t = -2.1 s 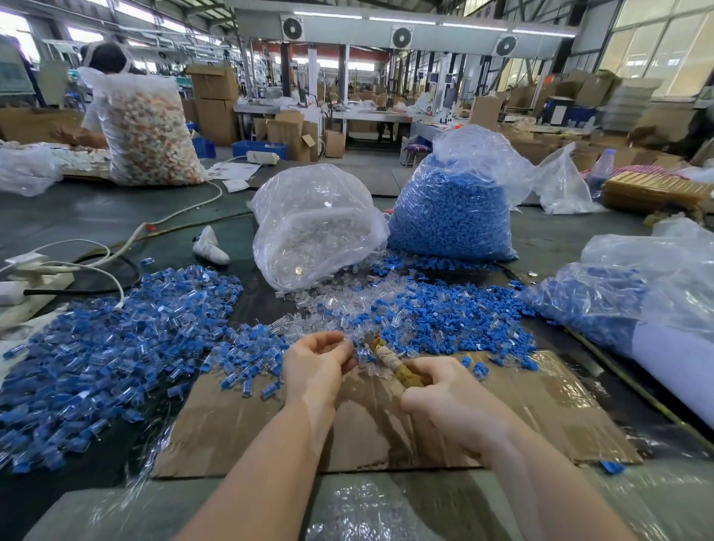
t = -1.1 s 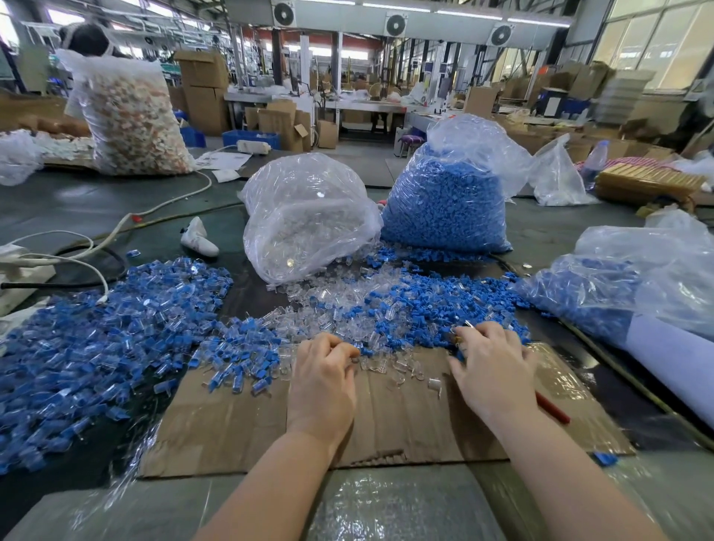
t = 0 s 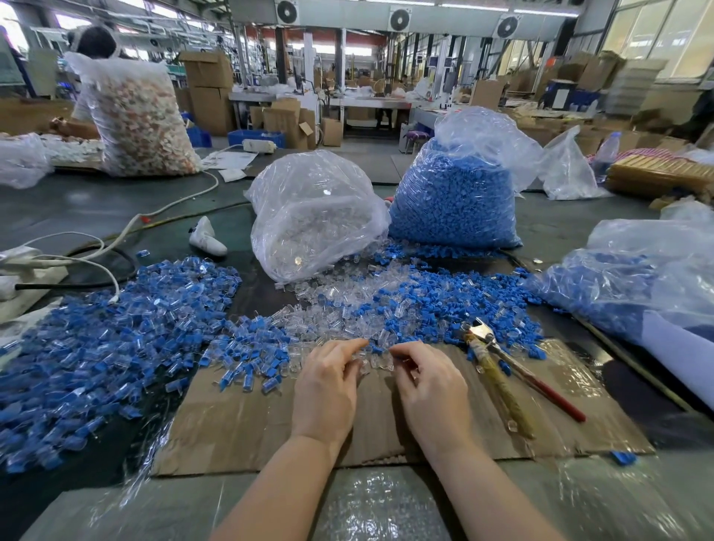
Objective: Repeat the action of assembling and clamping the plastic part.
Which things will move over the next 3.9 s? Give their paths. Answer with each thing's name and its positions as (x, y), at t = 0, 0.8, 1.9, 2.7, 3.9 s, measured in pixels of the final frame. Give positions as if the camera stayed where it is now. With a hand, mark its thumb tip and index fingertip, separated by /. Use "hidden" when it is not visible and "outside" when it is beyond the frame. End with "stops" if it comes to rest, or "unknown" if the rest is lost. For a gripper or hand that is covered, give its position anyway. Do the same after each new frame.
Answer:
clear plastic shell: (364, 354) (370, 361) (367, 361) (369, 371) (369, 371)
left hand: (358, 357)/(365, 330) (377, 368)/(373, 347) (363, 365)/(373, 356) (366, 368)/(374, 362) (371, 369)/(373, 362)
right hand: (398, 363)/(389, 351) (387, 366)/(386, 365) (386, 363)/(387, 372) (374, 373)/(381, 376) (371, 375)/(378, 377)

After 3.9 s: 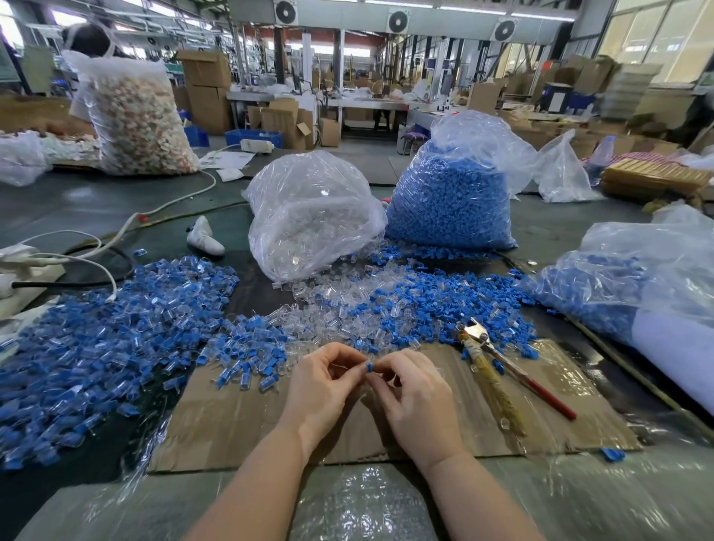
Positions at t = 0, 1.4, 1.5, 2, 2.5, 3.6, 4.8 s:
pliers with red and taped yellow handles: (499, 373) (390, 370) (392, 373) (396, 372) (397, 372) (494, 376) (494, 376)
small blue plastic insert: (369, 366) (353, 340) (353, 341) (353, 335) (351, 335) hidden hidden
clear plastic shell: (365, 370) (349, 345) (349, 345) (350, 340) (348, 340) hidden hidden
left hand: (367, 368)/(369, 361) (347, 341)/(346, 336) (347, 342)/(346, 337) (348, 340)/(347, 333) (346, 339)/(344, 332) (353, 353)/(351, 327) (367, 363)/(369, 349)
right hand: (367, 374)/(374, 376) (387, 383)/(396, 391) (395, 397)/(398, 393) (407, 398)/(402, 390) (392, 394)/(390, 396) (441, 339)/(430, 322) (440, 320)/(426, 324)

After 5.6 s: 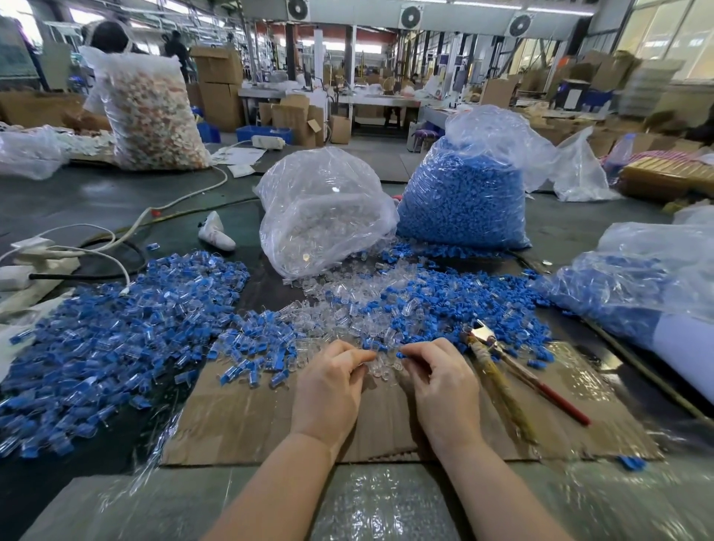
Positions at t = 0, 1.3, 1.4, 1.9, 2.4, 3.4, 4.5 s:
pliers with red and taped yellow handles: (509, 376) (509, 376) (509, 376) (509, 376) (509, 376) (487, 351) (407, 366)
small blue plastic insert: (400, 355) (391, 355) (388, 355) (378, 366) (379, 367) (377, 364) (362, 341)
clear plastic shell: (373, 360) (374, 366) (374, 362) (371, 367) (373, 369) (373, 365) (358, 345)
left hand: (369, 363)/(379, 345) (373, 366)/(382, 351) (371, 365)/(381, 353) (368, 365)/(373, 359) (372, 365)/(379, 361) (371, 365)/(374, 362) (355, 342)/(356, 340)
right hand: (409, 358)/(399, 350) (397, 360)/(400, 366) (395, 359)/(399, 366) (381, 374)/(394, 385) (375, 375)/(383, 372) (467, 352)/(500, 337) (405, 377)/(404, 391)

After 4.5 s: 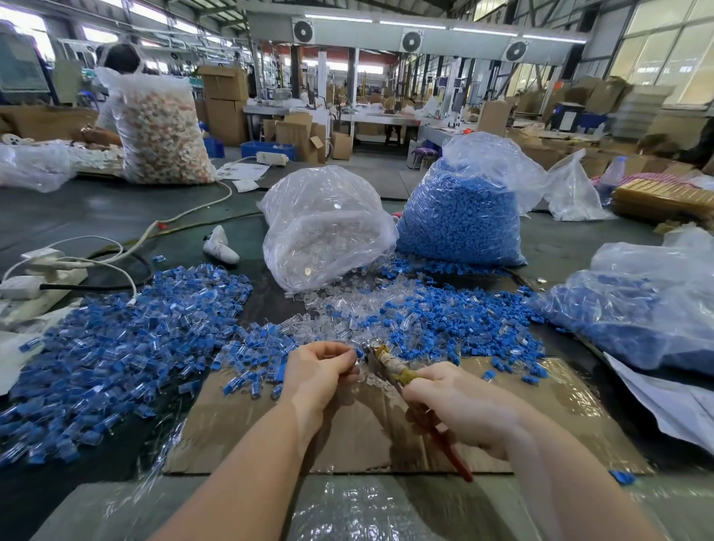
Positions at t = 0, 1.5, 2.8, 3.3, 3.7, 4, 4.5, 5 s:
pliers with red and taped yellow handles: (404, 378) (414, 377) (481, 374) (489, 376) stops
left hand: (355, 356)/(356, 354) (358, 352)/(358, 347) (334, 349)/(341, 338) (363, 361)/(361, 344) (359, 365)/(361, 348) (361, 365)/(363, 346) (361, 365)/(369, 356) (375, 368)/(376, 367)
right hand: (402, 390)/(401, 404) (404, 393)/(404, 403) (463, 378)/(489, 348) (533, 371)/(519, 360) (504, 342)/(497, 339) (437, 349)/(427, 343) (418, 354)/(414, 348) (409, 336)/(418, 339)

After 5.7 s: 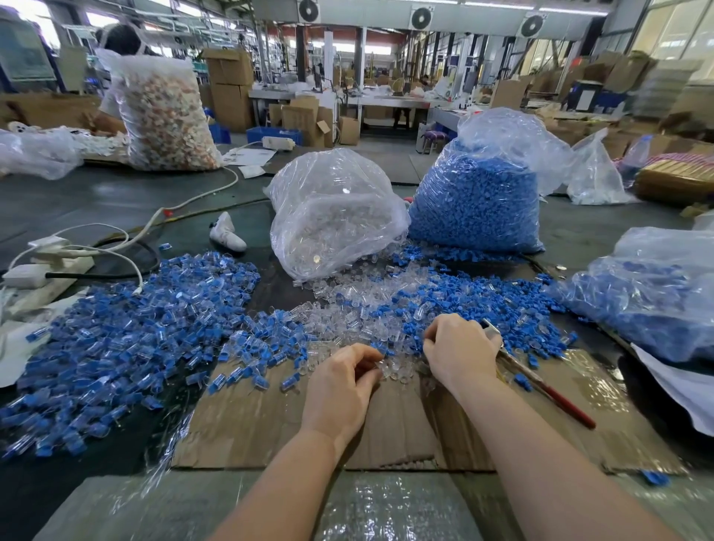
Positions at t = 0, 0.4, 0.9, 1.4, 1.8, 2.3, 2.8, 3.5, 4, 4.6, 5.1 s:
pliers with red and taped yellow handles: (527, 374) (527, 374) (527, 374) (527, 374) (527, 374) (527, 374) (527, 374) (527, 374) (499, 370) (430, 364) (416, 373)
small blue plastic insert: hidden (422, 339) (386, 368) (385, 374) (383, 371) (383, 371) (385, 373) (384, 371) (381, 368) (369, 335) (365, 338)
clear plastic shell: (379, 365) (377, 363) (378, 365) (381, 373) (378, 374) (379, 373) (380, 374) (380, 367) (378, 365) (366, 336) (362, 341)
left hand: (381, 367)/(386, 351) (379, 368)/(385, 355) (376, 368)/(384, 357) (382, 377)/(389, 369) (371, 369)/(386, 362) (378, 371)/(385, 364) (378, 372)/(387, 363) (380, 371)/(383, 364) (375, 369)/(381, 362) (366, 337)/(365, 329) (357, 334)/(358, 328)
right hand: (429, 330)/(426, 333) (415, 337)/(419, 331) (390, 376)/(392, 373) (383, 383)/(387, 384) (377, 382)/(378, 362) (381, 381)/(388, 381) (371, 383)/(380, 368) (405, 369)/(410, 350) (493, 374)/(522, 359) (424, 388)/(430, 390) (415, 396)/(416, 395)

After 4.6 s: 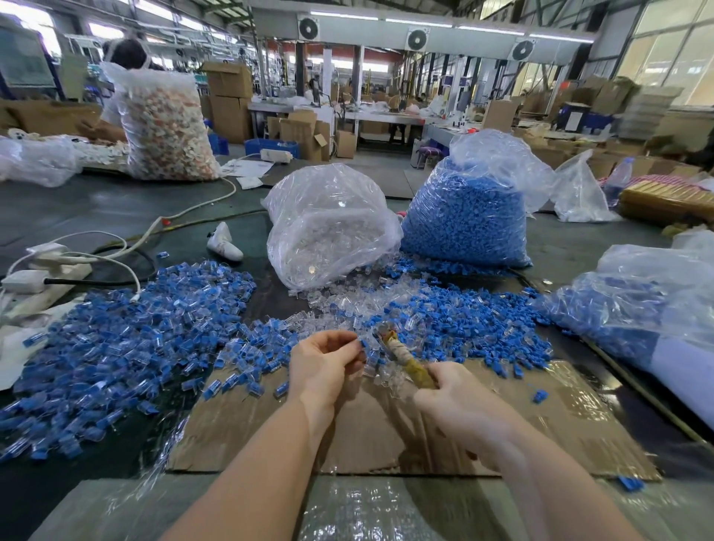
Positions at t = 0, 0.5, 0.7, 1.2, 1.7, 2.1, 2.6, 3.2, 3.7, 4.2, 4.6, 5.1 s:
pliers with red and taped yellow handles: (415, 368) (403, 376) (403, 378) (408, 381) (478, 368) (469, 359) (495, 377) stops
left hand: (358, 346)/(357, 338) (350, 343)/(350, 336) (352, 342)/(350, 335) (351, 343)/(348, 336) (279, 340)/(287, 333) (366, 358)/(372, 340) (381, 372)/(376, 344) (381, 367)/(382, 359) (378, 372)/(381, 353) (372, 370)/(380, 353) (373, 371)/(385, 371) (368, 365)/(373, 365)
right hand: (413, 395)/(418, 397) (404, 402)/(404, 401) (404, 404)/(402, 403) (400, 402)/(405, 406) (466, 372)/(484, 350) (449, 364)/(469, 343) (454, 347)/(438, 341) (444, 333)/(437, 328) (442, 335)/(435, 330) (436, 337)/(428, 335) (437, 342)/(423, 335) (377, 339)/(369, 340)

